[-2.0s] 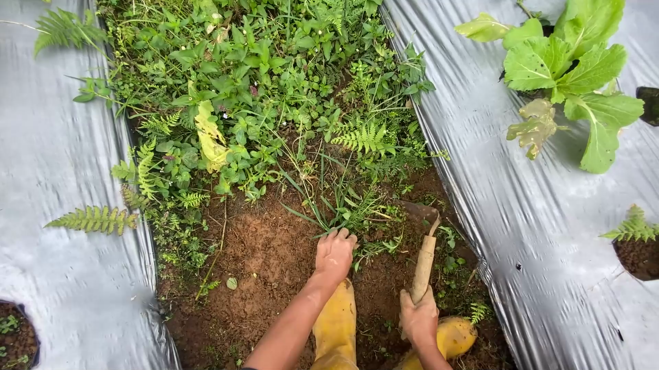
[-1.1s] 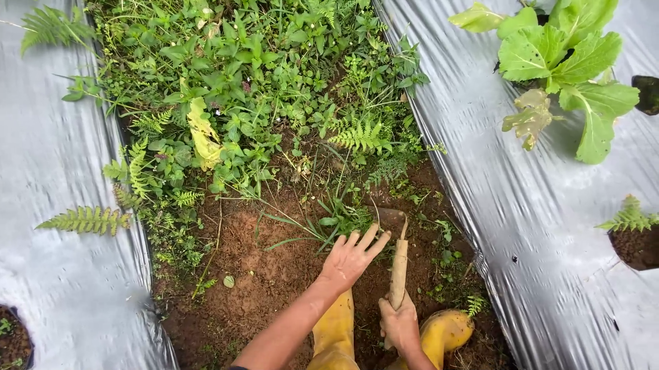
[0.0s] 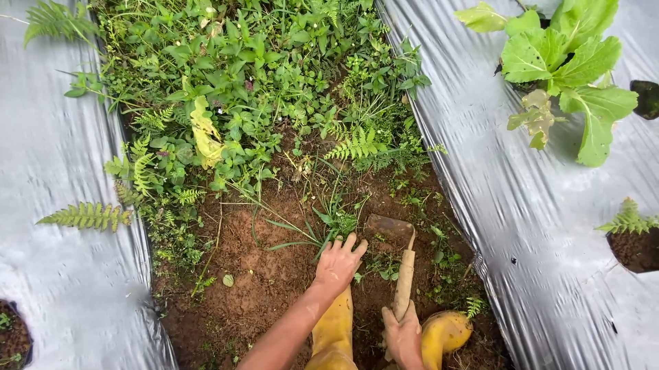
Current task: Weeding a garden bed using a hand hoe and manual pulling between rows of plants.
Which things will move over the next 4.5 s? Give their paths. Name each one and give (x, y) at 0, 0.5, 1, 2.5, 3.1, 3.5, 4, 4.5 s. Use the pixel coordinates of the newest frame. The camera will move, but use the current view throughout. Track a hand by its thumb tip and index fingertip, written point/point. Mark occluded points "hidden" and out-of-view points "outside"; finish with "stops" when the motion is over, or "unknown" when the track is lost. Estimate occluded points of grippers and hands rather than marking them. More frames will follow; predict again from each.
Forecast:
hand hoe with wooden handle: (406, 270) (390, 282) (373, 257) (379, 204) (368, 181) (367, 237) (366, 245) (385, 202)
bunch of grass and fern weeds: (334, 224) (330, 225) (320, 209) (315, 216) (313, 218) (307, 219) (312, 209) (307, 213)
left hand: (343, 262)/(364, 243) (323, 263)/(355, 246) (316, 249)/(345, 224) (328, 256)/(343, 236) (323, 263)/(343, 238) (308, 263)/(338, 229) (320, 249)/(341, 227) (315, 251)/(335, 231)
right hand: (385, 309)/(397, 303) (367, 320)/(374, 320) (357, 294)/(362, 291) (369, 241)/(372, 238) (354, 220)/(358, 215) (361, 276)/(364, 268) (353, 286)/(373, 272) (363, 241)/(373, 233)

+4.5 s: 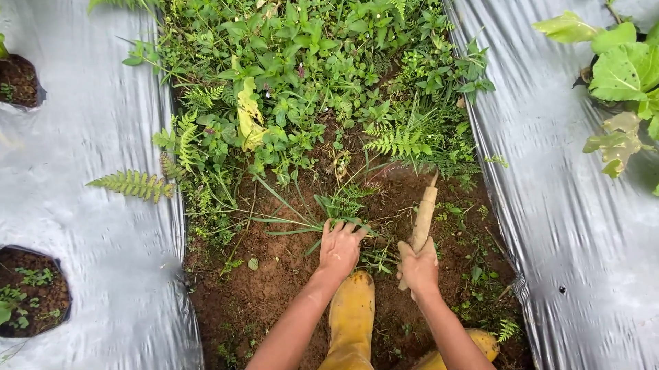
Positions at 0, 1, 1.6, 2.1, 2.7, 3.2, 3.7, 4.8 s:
hand hoe with wooden handle: (425, 210) (405, 225) (400, 281) (401, 281) (435, 247) (413, 264) (418, 295) (418, 287)
bunch of grass and fern weeds: (341, 210) (342, 214) (358, 227) (355, 233) (353, 232) (350, 233) (370, 234) (373, 224)
left hand: (346, 249)/(368, 232) (343, 253)/(370, 231) (354, 270)/(381, 246) (370, 266)/(377, 242) (353, 265)/(371, 253) (353, 273)/(378, 245) (368, 282)/(391, 257) (373, 260)/(395, 243)
right hand: (398, 247)/(408, 239) (391, 266)/(396, 257) (386, 327)/(395, 319) (384, 324)/(391, 320) (407, 284)/(413, 285) (397, 306)/(402, 300) (396, 336)/(411, 331) (465, 248)/(480, 259)

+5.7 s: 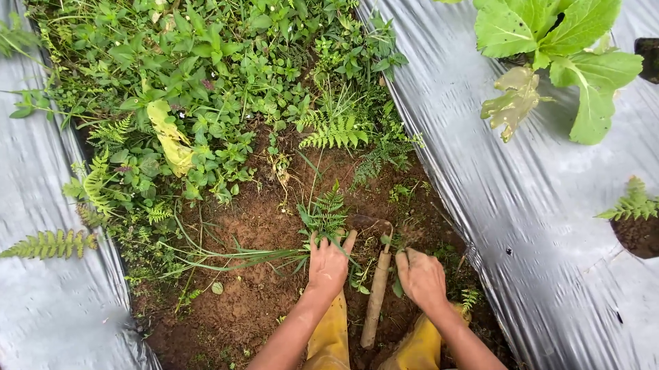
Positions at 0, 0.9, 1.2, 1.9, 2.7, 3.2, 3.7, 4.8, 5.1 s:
bunch of grass and fern weeds: (325, 220) (323, 221) (322, 221) (325, 222) (324, 223) (322, 224) (322, 226) (309, 239) (312, 235)
left hand: (335, 257)/(354, 232) (340, 258)/(356, 232) (338, 261)/(353, 235) (343, 258)/(354, 234) (338, 259)/(353, 233) (321, 260)/(353, 233) (333, 263)/(352, 236) (324, 271)/(317, 243) (329, 273)/(315, 243)
right hand: (403, 254)/(404, 261) (414, 230)/(411, 225) (417, 207)/(404, 179) (425, 211)/(415, 184) (399, 251)/(406, 230) (422, 262)/(435, 255) (430, 268)/(438, 255) (356, 270)/(351, 244) (347, 272)/(351, 238)

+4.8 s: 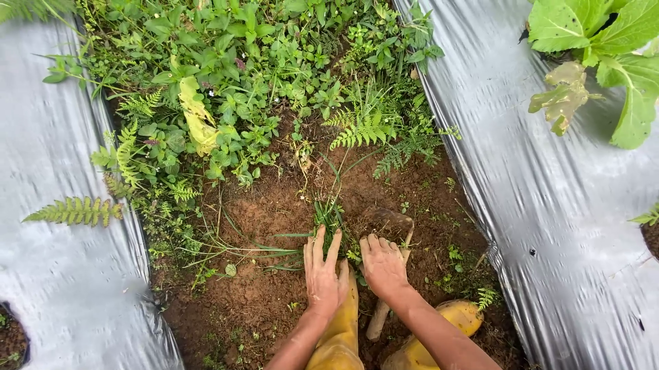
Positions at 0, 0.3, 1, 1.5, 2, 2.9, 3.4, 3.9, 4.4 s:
bunch of grass and fern weeds: (331, 224) (330, 222) (335, 219) (387, 191) (518, 230) (457, 287) (458, 280) (444, 259) (444, 259)
left hand: (342, 258)/(337, 229) (346, 261)/(334, 230) (361, 265)/(332, 231) (408, 264)/(396, 214) outside/(556, 324) (492, 347)/(460, 316) (482, 338)/(452, 308) (394, 309)/(384, 294) (389, 320)/(378, 307)
right hand: (371, 260)/(367, 234) (361, 261)/(367, 228) (381, 251)/(369, 241) (398, 235)/(414, 240) (535, 318)/(570, 309) (478, 350)/(496, 340) (473, 336)/(477, 322) (418, 333)/(422, 311) (391, 323)/(392, 311)

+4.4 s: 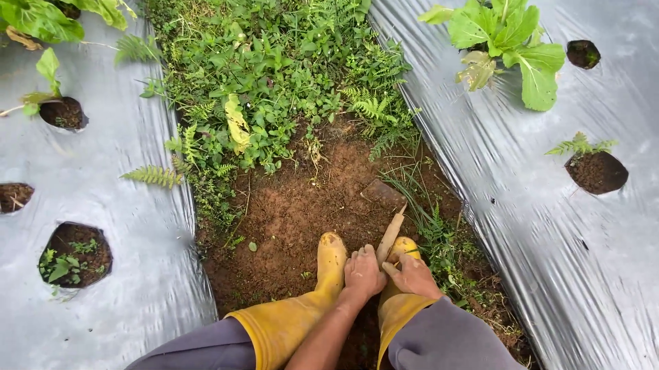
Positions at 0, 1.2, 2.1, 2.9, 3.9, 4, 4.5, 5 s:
hand hoe with wooden handle: (391, 232) (404, 216) (357, 133) (369, 116) (343, 109) (340, 121) (336, 103) (335, 116)
left hand: (383, 267)/(374, 258) (359, 253)/(353, 245) (333, 148)/(334, 138) (297, 160)/(306, 146) (286, 157)/(292, 150) (284, 157)/(291, 150) (292, 154)/(298, 146) (290, 158)/(295, 148)
right hand: (383, 264)/(387, 264) (396, 242)/(405, 242) (364, 164)/(386, 151) (353, 138)/(364, 140) (331, 130)/(343, 128) (329, 143)/(343, 138) (327, 126)/(336, 126) (323, 139)/(337, 136)

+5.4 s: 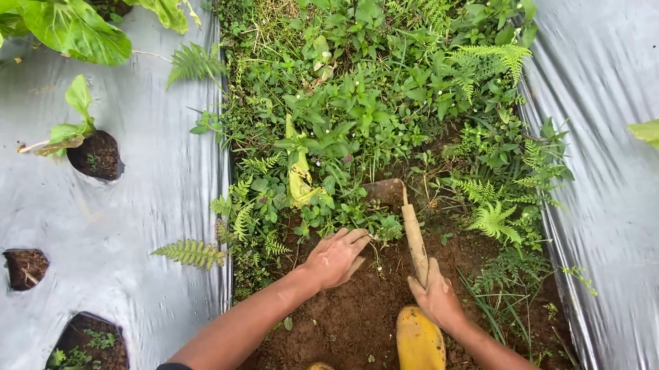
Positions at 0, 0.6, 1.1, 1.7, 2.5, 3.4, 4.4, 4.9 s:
hand hoe with wooden handle: (413, 228) (391, 214) (404, 250) (395, 288) (450, 255) (446, 230) (415, 217) (390, 250)
left hand: (358, 261)/(367, 241) (363, 261)/(371, 239) (363, 278)/(370, 247) (348, 295)/(353, 278) (381, 284)/(389, 255) (328, 281)/(345, 266) (334, 315)/(364, 293) (331, 307)/(363, 281)
right hand: (400, 280)/(426, 260) (398, 257)/(400, 248) (406, 298)/(424, 279) (406, 342)/(412, 309) (438, 307)/(453, 296) (432, 288)/(445, 278) (407, 278)/(420, 264) (402, 307)/(416, 280)

